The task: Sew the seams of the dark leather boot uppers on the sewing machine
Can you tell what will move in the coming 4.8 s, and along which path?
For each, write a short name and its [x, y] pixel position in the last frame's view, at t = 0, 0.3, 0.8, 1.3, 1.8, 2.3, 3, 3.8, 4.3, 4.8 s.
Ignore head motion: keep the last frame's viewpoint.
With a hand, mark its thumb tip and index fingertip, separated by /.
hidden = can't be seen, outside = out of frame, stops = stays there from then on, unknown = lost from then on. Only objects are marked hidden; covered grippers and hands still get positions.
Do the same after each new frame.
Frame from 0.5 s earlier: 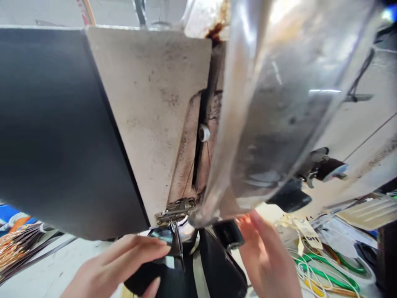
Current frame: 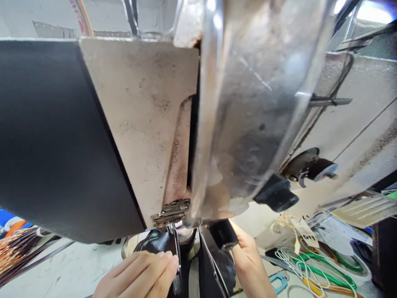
dark leather boot upper: [191, 273] [185, 273] [180, 294] [181, 292] [179, 286] [178, 288] [180, 286] [180, 286] [181, 284] [181, 280]
right hand: [220, 224]/[206, 226] [214, 265]/[204, 252] [188, 265]/[186, 249] [167, 266]/[177, 258] [178, 257]/[186, 264] [176, 253]/[181, 265] [179, 246]/[177, 262] [187, 242]/[170, 246] [191, 241]/[181, 248] [191, 245]/[181, 255]

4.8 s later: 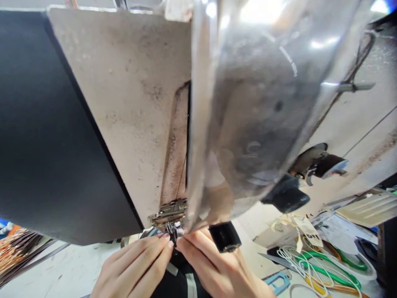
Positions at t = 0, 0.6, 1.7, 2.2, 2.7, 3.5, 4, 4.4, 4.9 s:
dark leather boot upper: [181, 280] [190, 276] [179, 275] [176, 281] [160, 296] outside outside outside outside
right hand: [191, 245]/[181, 255] [211, 218]/[206, 228] [214, 246]/[177, 228] [214, 263]/[203, 273] [178, 283]/[176, 285] [181, 259]/[172, 261] [186, 260]/[178, 245] [180, 264]/[178, 248] [184, 267]/[175, 245]

